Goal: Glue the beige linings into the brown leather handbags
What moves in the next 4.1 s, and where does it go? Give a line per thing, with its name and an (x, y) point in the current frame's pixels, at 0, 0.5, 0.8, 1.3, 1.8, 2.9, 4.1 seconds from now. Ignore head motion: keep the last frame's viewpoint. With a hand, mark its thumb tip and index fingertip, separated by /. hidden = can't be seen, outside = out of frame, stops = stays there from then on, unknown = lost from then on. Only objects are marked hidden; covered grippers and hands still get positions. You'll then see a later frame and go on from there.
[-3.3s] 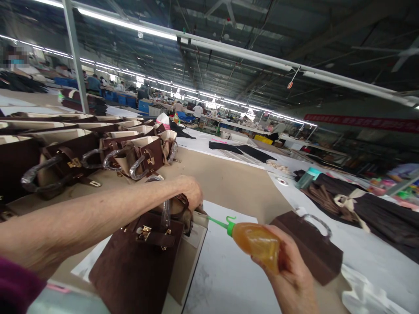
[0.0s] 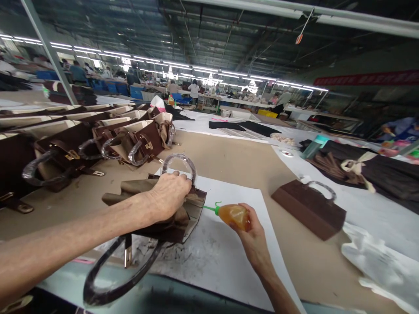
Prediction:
amber glue bottle with green nozzle: (232, 215) (228, 214) (230, 218) (229, 227) (228, 230) (227, 261) (222, 282)
brown leather handbag with beige lining: (164, 216) (162, 221) (160, 227) (160, 233) stops
left hand: (182, 195)/(183, 191) (178, 198)/(181, 198) (175, 207)/(180, 205) (170, 214)/(177, 212) stops
right hand: (232, 219)/(239, 206) (226, 219)/(232, 205) (230, 220)/(233, 210) (231, 226)/(232, 218) (230, 231)/(231, 221) (228, 265)/(229, 245) (225, 278)/(224, 264)

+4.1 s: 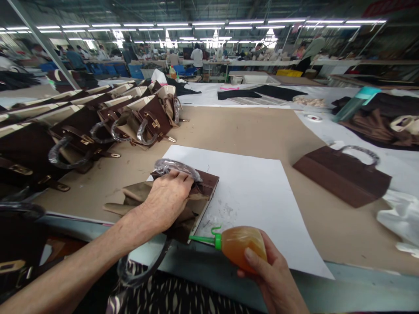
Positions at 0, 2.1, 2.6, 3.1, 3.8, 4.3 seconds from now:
amber glue bottle with green nozzle: (242, 247) (349, 186) (309, 146) (238, 120) (253, 148) (219, 123)
brown leather handbag with beige lining: (175, 205) (150, 140) (199, 196) (163, 199) (176, 201) (179, 205)
left hand: (184, 190)/(189, 187) (188, 149)/(196, 145) (221, 235)/(219, 233) (210, 230)/(203, 231) (168, 200)/(166, 199) (160, 172)/(144, 152)
right hand: (246, 245)/(243, 231) (378, 196)/(345, 174) (336, 140)/(303, 137) (255, 111)/(233, 119) (281, 134)/(249, 136) (238, 110)/(217, 119)

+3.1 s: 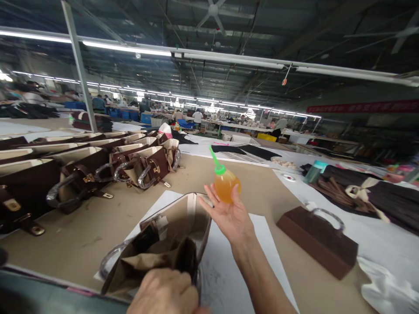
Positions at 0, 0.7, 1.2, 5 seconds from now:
amber glue bottle with green nozzle: (226, 186) (235, 209) (214, 188) (242, 239)
brown leather handbag with beige lining: (164, 249) (175, 252) (176, 257) (149, 269)
left hand: (200, 290)/(192, 293) (169, 250)/(165, 249) (162, 221)/(151, 200) (182, 217)/(187, 220)
right hand: (237, 183)/(223, 184) (250, 202)/(233, 200) (226, 182)/(213, 185) (243, 244)/(250, 225)

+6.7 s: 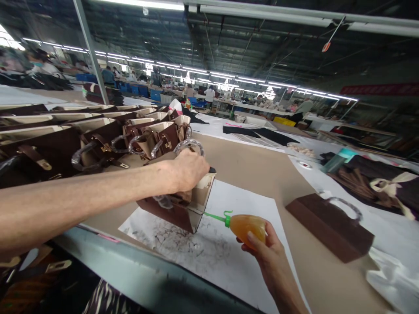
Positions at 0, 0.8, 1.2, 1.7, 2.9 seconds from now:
amber glue bottle with green nozzle: (247, 229) (231, 223) (228, 233) (227, 239) (218, 274)
brown leather handbag with beige lining: (177, 199) (167, 226) (162, 236) (159, 243) (158, 246)
left hand: (189, 180)/(198, 177) (186, 207)/(188, 202) (180, 219)/(183, 212) (175, 228)/(180, 217) (177, 224)/(178, 219)
right hand: (250, 229)/(250, 221) (231, 226)/(236, 215) (229, 233)/(234, 222) (229, 238)/(232, 229) (221, 277)/(223, 257)

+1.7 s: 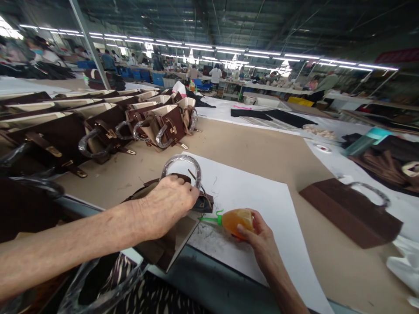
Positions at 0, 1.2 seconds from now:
amber glue bottle with green nozzle: (237, 223) (229, 257)
right hand: (240, 222)/(242, 213) (232, 261)/(233, 241)

